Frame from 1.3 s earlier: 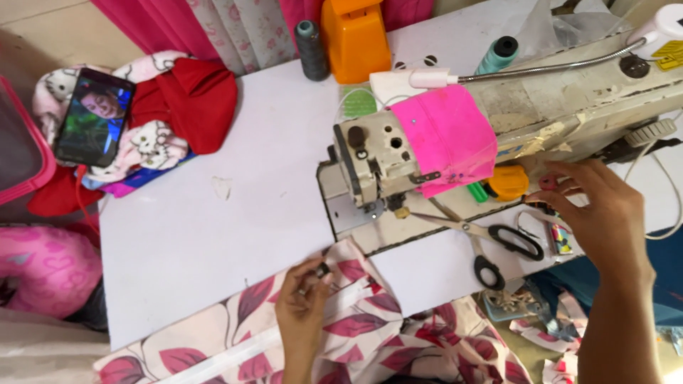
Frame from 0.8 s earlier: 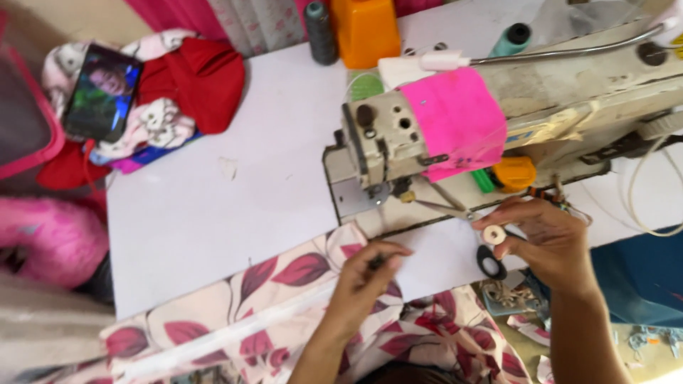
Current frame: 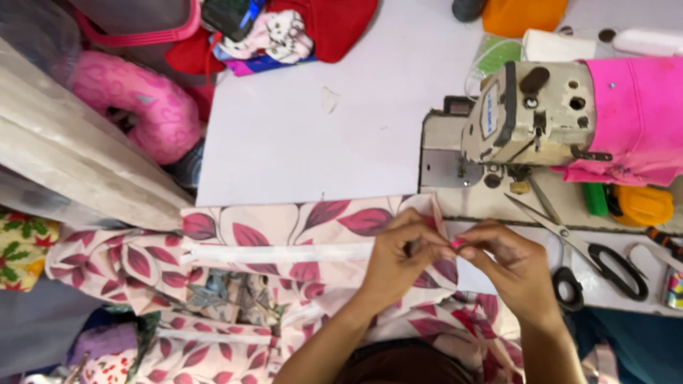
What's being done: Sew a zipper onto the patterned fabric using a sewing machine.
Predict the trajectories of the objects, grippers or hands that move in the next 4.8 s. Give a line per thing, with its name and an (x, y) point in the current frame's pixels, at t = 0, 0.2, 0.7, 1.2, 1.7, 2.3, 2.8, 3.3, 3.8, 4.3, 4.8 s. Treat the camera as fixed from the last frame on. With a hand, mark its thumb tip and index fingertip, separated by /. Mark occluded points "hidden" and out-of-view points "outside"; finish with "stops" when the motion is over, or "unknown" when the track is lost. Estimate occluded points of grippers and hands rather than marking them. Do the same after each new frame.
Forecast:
small red bobbin: (457, 244) (458, 235) (457, 233) (455, 230) (455, 233) (448, 245) (426, 226) (443, 251) (435, 249) (433, 242) (431, 244)
metal bobbin case: (409, 250) (407, 244) (402, 231) hidden hidden (399, 233) hidden hidden hidden hidden hidden
left hand: (448, 247)/(446, 246) (428, 231)/(428, 233) (438, 241)/(445, 239) (415, 238)/(416, 241) (385, 282)/(389, 288) (444, 254)/(445, 236) (423, 230)/(418, 216) (431, 254)/(439, 236) (426, 249)/(432, 237) (425, 249)/(427, 232) (420, 248)/(424, 230)
right hand: (462, 251)/(460, 245) (463, 239)/(458, 229) (455, 244)/(449, 233) (460, 237)/(457, 226) (458, 236)/(452, 229) (451, 244)/(442, 239) (442, 256)/(429, 252) (451, 237)/(443, 232) (451, 252)/(449, 254) (438, 261)/(438, 260) (434, 266)/(431, 266)

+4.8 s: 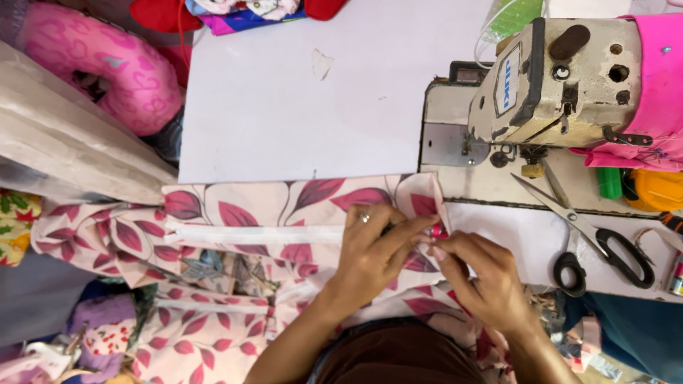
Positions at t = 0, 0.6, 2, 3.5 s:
small red bobbin: (437, 230) (436, 234) (441, 216) hidden
metal bobbin case: hidden hidden (412, 218) (420, 234)
left hand: (424, 234)/(430, 217) (431, 242)/(435, 222) (406, 220)/(410, 193) (413, 233)/(421, 209)
right hand: (438, 253)/(435, 252) (448, 233)/(433, 233) (444, 222)/(449, 211) (435, 235)/(434, 228)

